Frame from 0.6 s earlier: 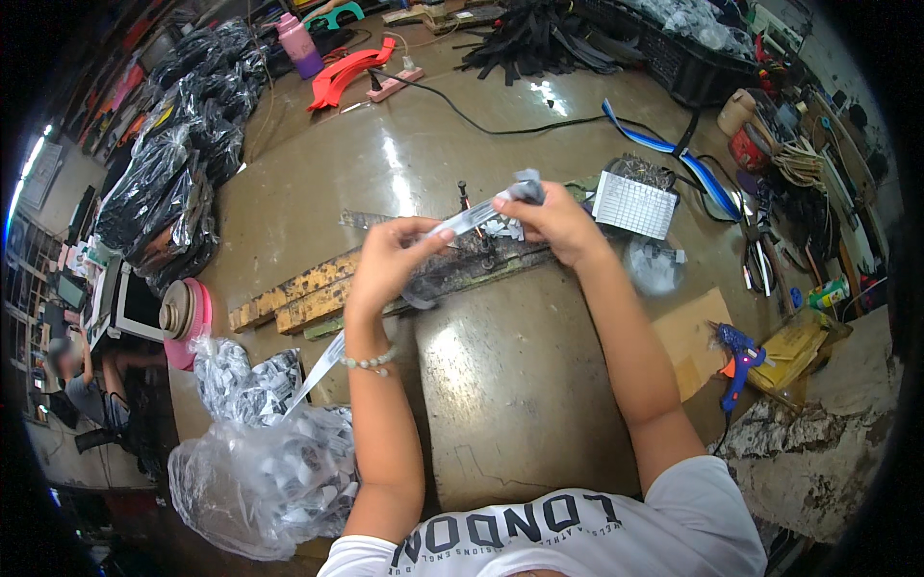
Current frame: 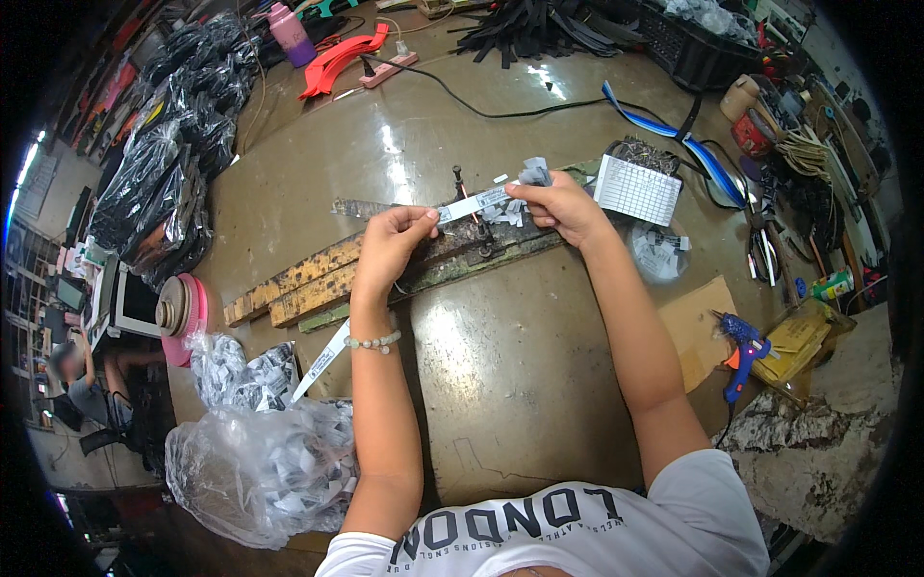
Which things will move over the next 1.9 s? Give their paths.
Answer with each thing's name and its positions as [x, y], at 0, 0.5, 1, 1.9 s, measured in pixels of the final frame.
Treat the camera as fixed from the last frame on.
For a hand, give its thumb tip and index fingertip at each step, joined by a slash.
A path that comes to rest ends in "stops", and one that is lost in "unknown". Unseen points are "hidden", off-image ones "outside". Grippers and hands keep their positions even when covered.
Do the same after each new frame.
bunch of cut gray-white labels: [534, 175] [539, 172] [501, 187] [526, 173]
right hand: [508, 190]/[522, 193] [514, 165]/[516, 174] [473, 197]/[480, 202] [493, 188]/[507, 193]

